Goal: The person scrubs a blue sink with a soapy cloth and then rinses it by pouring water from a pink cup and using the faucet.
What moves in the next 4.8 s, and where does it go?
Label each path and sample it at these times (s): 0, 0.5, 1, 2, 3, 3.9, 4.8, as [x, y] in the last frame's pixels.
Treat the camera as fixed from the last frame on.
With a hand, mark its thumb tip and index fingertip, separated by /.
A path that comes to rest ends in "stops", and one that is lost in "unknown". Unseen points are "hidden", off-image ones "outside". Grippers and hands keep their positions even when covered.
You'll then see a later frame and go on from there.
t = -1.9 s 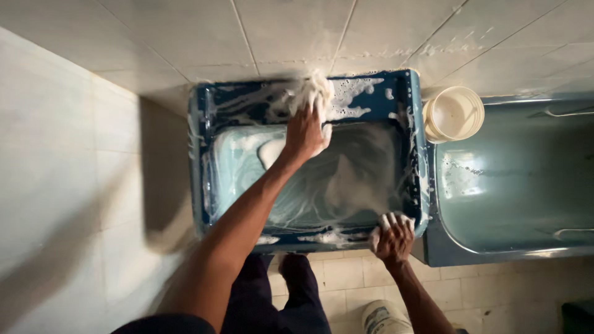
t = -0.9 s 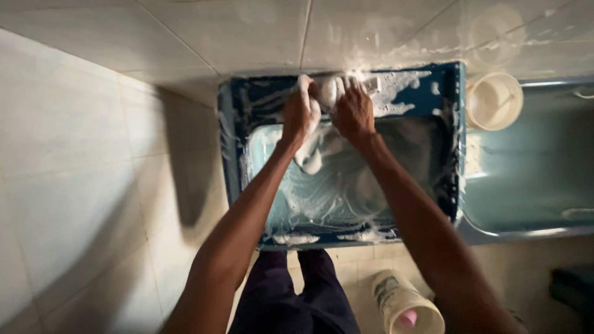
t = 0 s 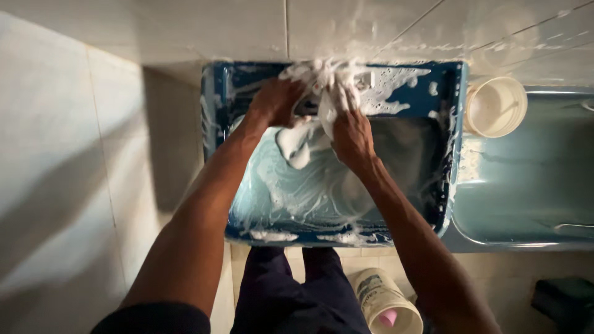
white soapy cloth: [329, 107] [304, 78] [321, 117] [325, 105] [306, 79] [337, 87] [365, 78]
left hand: [306, 120]/[302, 89] [306, 118]/[298, 91] [306, 119]/[314, 72] [308, 118]/[314, 68] [308, 119]/[293, 94] [311, 111]/[313, 69] [309, 113]/[310, 78]
right hand: [326, 117]/[325, 79] [318, 87]/[317, 76] [316, 136]/[328, 112] [332, 135]/[337, 116] [311, 86]/[318, 78] [334, 102]/[349, 69] [362, 84]/[373, 71]

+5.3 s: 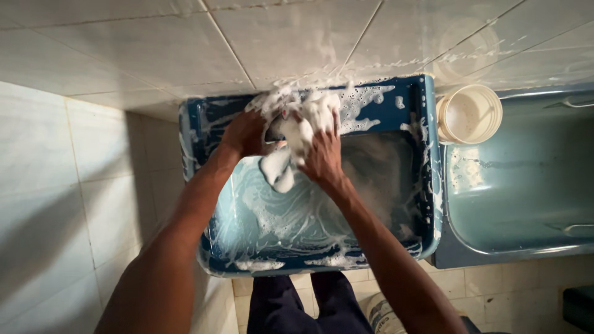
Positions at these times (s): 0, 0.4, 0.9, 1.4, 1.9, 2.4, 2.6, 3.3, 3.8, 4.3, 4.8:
white soapy cloth: [306, 121] [299, 107] [363, 133] [326, 98] [324, 104] [308, 109] [296, 131] [303, 121] [297, 116] [287, 111] [323, 114]
left hand: [282, 144]/[282, 109] [283, 144]/[279, 107] [282, 149]/[264, 128] [281, 152]/[276, 114] [283, 151]/[281, 112] [283, 151]/[276, 111] [277, 151]/[278, 117] [276, 152]/[276, 119] [276, 152]/[276, 114] [280, 152]/[267, 128] [279, 152]/[277, 114]
right hand: [302, 147]/[305, 122] [304, 121]/[307, 118] [348, 148]/[352, 131] [331, 113]/[338, 112] [332, 120]/[338, 118] [304, 123]/[306, 111] [305, 145]/[306, 120] [295, 145]/[295, 119] [287, 138]/[295, 111] [291, 123]/[294, 108] [329, 135]/[333, 121]

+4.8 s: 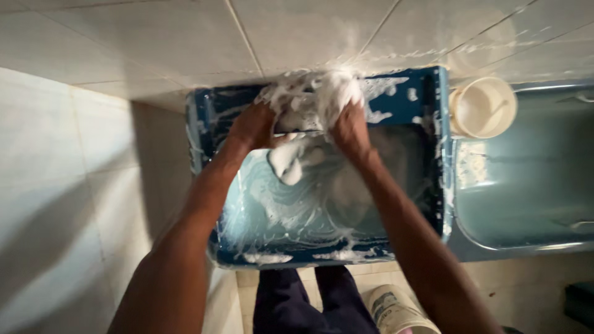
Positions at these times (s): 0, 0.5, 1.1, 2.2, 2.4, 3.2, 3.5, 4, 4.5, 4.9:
white soapy cloth: [336, 95] [336, 81] [328, 112] [326, 106] [326, 112] [330, 152] [333, 76] [353, 78] [337, 91] [284, 89]
left hand: [291, 137]/[288, 96] [291, 139]/[274, 114] [282, 137]/[271, 118] [289, 128]/[276, 97] [285, 126]/[280, 91] [284, 128]/[278, 91] [288, 126]/[275, 93] [294, 133]/[281, 105] [298, 133]/[293, 100] [295, 135]/[280, 104]
right hand: [342, 116]/[347, 102] [337, 86]/[346, 89] [314, 135]/[334, 126] [320, 88]/[317, 92] [323, 100]/[317, 104] [338, 146]/[324, 146] [329, 82]/[341, 77] [357, 87]/[368, 82] [334, 113]/[343, 105] [289, 92]/[293, 87]

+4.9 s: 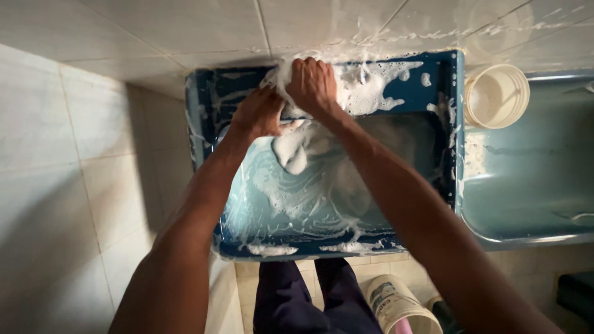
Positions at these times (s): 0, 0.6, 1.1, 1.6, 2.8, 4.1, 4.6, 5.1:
white soapy cloth: [290, 76] [330, 107] [337, 86] [339, 96] [349, 82] [329, 97] [334, 114] [356, 78]
left hand: [298, 124]/[285, 91] [296, 127]/[278, 106] [256, 135]/[253, 104] [267, 133]/[257, 111] [269, 141]/[275, 99] [268, 143]/[258, 118] [267, 142]/[271, 103] [269, 140]/[269, 102]
right hand: [294, 79]/[299, 74] [323, 133]/[332, 111] [330, 111]/[337, 96] [327, 137]/[330, 109] [328, 93]/[347, 68] [319, 131]/[323, 103] [328, 148]/[332, 113] [360, 80]/[366, 75]

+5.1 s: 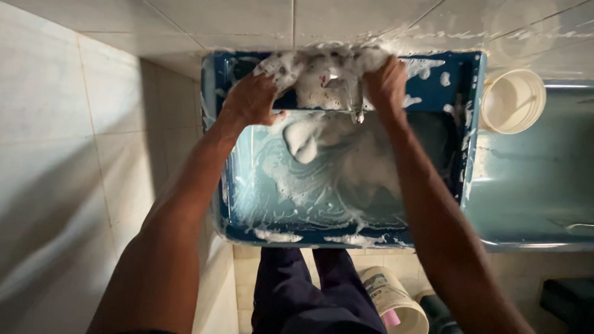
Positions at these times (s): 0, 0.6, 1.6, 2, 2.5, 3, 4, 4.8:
white soapy cloth: [373, 63] [375, 86] [337, 150] [337, 126] [337, 112] [324, 120] [336, 133] [339, 117]
left hand: [284, 118]/[287, 79] [279, 122]/[289, 82] [276, 116]/[280, 72] [277, 111]/[276, 71] [278, 112]/[284, 70] [270, 109]/[275, 69] [274, 109]/[274, 69] [274, 108]/[288, 68]
right hand: [377, 66]/[383, 60] [370, 102]/[376, 101] [347, 143]/[332, 128] [347, 111]/[341, 108] [345, 107]/[351, 98] [331, 116]/[335, 109] [343, 116]/[332, 112] [338, 100]/[333, 100]

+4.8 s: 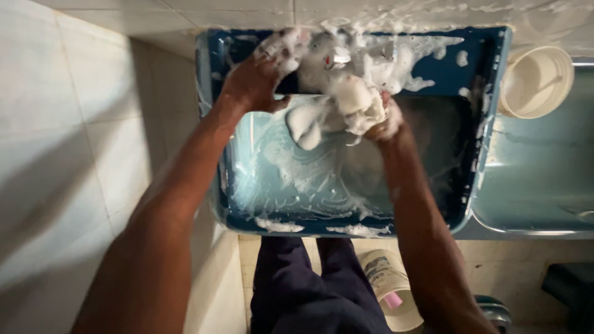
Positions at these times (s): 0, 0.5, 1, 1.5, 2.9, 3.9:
white soapy cloth: [358, 104] [403, 106] [358, 77] [342, 56] [440, 180] [569, 177]
left hand: [288, 98]/[300, 54] [288, 99]/[298, 55] [286, 104]/[296, 64] [291, 102]/[301, 56] [370, 137]/[369, 104] [571, 181]/[572, 167]
right hand: [357, 86]/[351, 85] [381, 115]/[394, 110] [347, 120]/[353, 103] [337, 78]/[343, 58] [472, 173]/[456, 153] outside

